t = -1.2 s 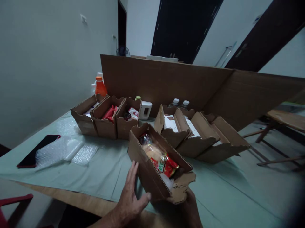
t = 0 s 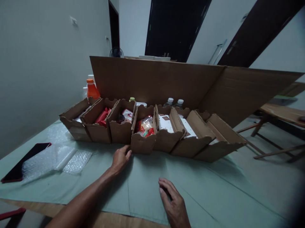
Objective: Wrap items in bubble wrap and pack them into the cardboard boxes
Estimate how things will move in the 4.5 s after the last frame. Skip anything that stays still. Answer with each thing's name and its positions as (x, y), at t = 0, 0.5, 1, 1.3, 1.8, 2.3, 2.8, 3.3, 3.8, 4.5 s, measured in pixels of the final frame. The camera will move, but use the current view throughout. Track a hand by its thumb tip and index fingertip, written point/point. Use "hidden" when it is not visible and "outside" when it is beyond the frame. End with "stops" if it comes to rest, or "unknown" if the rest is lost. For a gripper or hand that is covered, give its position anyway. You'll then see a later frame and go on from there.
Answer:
cardboard box with rice cracker packet: (144, 130) (146, 125) (145, 118) stops
cardboard box with maroon and white pouch: (122, 121) (122, 121) (122, 121) (122, 120) (119, 146) (142, 174) (159, 152) (167, 148) stops
bubble wrap sheet: (47, 161) (47, 161) (47, 161) (47, 161) (47, 161) (47, 161) (47, 161) (47, 161) (47, 161) (55, 154)
left hand: (130, 151)/(132, 146) (133, 145)/(133, 144) (106, 182)/(112, 176) (104, 183)/(110, 179) (93, 177)/(92, 167) (110, 183)/(106, 162) (133, 171)/(130, 153) (130, 183)/(125, 160) (100, 192)/(108, 180) (43, 170)/(47, 159)
right hand: (161, 187)/(157, 183) (161, 187)/(156, 184) (140, 153)/(138, 146) (126, 126)/(127, 120) (124, 164)/(124, 167) (178, 220)/(180, 191) (171, 175)/(173, 166) unknown

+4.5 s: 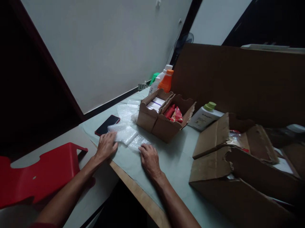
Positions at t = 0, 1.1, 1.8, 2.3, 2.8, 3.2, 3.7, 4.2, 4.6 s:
bubble wrap sheet: (122, 133) (125, 127) (162, 199) (176, 196) (179, 191) (178, 189) (175, 191) (175, 199) (171, 197)
left hand: (116, 142)/(118, 135) (112, 119)/(109, 108) (143, 170)/(146, 175) (174, 166)/(171, 149) (163, 196)/(166, 180) (160, 193)/(165, 181) (163, 198)/(167, 187) stops
right hand: (142, 152)/(137, 149) (136, 141)/(137, 134) (177, 215)/(171, 212) outside (187, 212)/(183, 205) outside/(180, 212) outside/(188, 213) outside/(182, 210) (183, 211)/(177, 204)

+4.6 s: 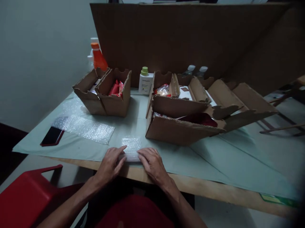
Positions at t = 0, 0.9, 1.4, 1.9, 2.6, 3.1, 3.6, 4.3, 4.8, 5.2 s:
cardboard box with maroon and white pouch: (183, 122) (183, 122) (183, 122) (181, 130) (180, 128) (180, 124) (135, 127) (138, 133) (150, 129) (147, 122)
bubble wrap sheet: (131, 151) (139, 160) (161, 169) (234, 136) (170, 130) (136, 91) stops
left hand: (124, 156)/(127, 147) (137, 163)/(136, 159) (152, 146)/(152, 129) (153, 136)/(163, 132) (155, 135)/(163, 129) (161, 130)/(151, 113) (121, 140)/(114, 133) (115, 133)/(115, 120) (128, 131)/(118, 119) (130, 127)/(130, 118)
right hand: (140, 155)/(136, 152) (141, 165)/(141, 149) (164, 172)/(163, 173) (242, 141)/(233, 131) (184, 127)/(184, 127) (197, 137)/(195, 131) (161, 145)/(162, 127) (166, 161)/(171, 143) (162, 145)/(162, 133) (156, 152)/(158, 140)

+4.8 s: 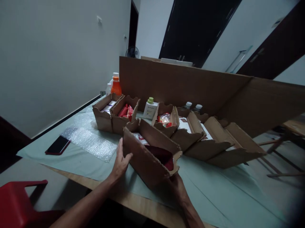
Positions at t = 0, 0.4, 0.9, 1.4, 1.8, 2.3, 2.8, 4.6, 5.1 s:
cardboard box with maroon and white pouch: (151, 153) (149, 145) (140, 142) (145, 122) (146, 119) (143, 117) stops
cardboard box with red snack bags: (125, 114) (125, 114) (125, 114) (125, 114) (125, 114) (125, 114) (122, 119) (173, 147) (173, 147)
bubble wrap sheet: (91, 142) (91, 142) (91, 142) (91, 142) (91, 142) (89, 140) (86, 140) (89, 142) (113, 159)
left hand: (130, 152)/(122, 138) (133, 148)/(133, 140) (130, 168)/(128, 154) (131, 137)/(130, 134) (140, 139)/(142, 133) (112, 158)/(115, 153) (106, 155)/(109, 150) (104, 158)/(105, 156) (125, 184)/(131, 181)
right hand: (161, 171)/(161, 158) (154, 179)/(157, 166) (152, 169)/(148, 165) (151, 163)/(147, 157) (150, 164)/(145, 159) (141, 151)/(136, 147) (126, 130)/(120, 129) (177, 180)/(180, 170) (161, 197)/(159, 179)

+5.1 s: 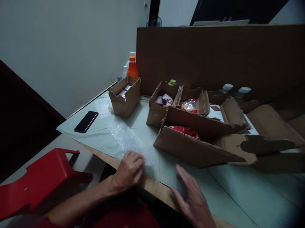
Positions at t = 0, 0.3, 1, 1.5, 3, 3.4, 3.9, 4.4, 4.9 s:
bubble wrap sheet: (129, 142) (144, 160) (135, 150) (136, 147) (137, 148) (138, 144) (140, 159) (149, 170) (152, 173)
left hand: (139, 166)/(145, 165) (144, 179)/(146, 171) (127, 161)/(133, 150) (129, 152)/(132, 140) (130, 150)/(132, 143) (128, 144)/(128, 137) (140, 155)/(138, 152) (151, 158)/(150, 159) (152, 162)/(153, 162)
right hand: (176, 186)/(176, 169) (164, 191)/(152, 181) (141, 164)/(137, 160) (139, 168)/(134, 160) (142, 157)/(141, 148) (143, 149)/(139, 142) (156, 169)/(158, 157) (166, 181)/(158, 169) (166, 193)/(170, 164)

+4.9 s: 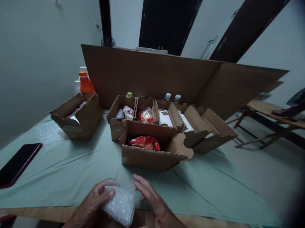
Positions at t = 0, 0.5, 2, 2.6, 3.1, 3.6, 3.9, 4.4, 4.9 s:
cardboard box with red snack bags: (153, 147) (153, 147) (152, 144) (157, 147) (123, 173) (131, 162) (74, 163) (70, 152) (90, 128)
bubble wrap sheet: (120, 201) (188, 159) hidden (142, 165) stops
left hand: (115, 190)/(119, 186) (119, 160)/(118, 153) (127, 163)/(127, 149) (133, 161)/(126, 142) (98, 186)/(96, 171) (111, 178)/(104, 159) (66, 195)/(53, 182) (78, 201)/(57, 186) (101, 167)/(89, 152)
right hand: (132, 225)/(132, 185) (187, 166)/(181, 155) (162, 143)/(162, 145) (174, 164)/(174, 156) (150, 188)/(146, 183) (154, 179)/(152, 173) (111, 155)/(110, 142) (105, 139)/(105, 126) (112, 147)/(107, 144)

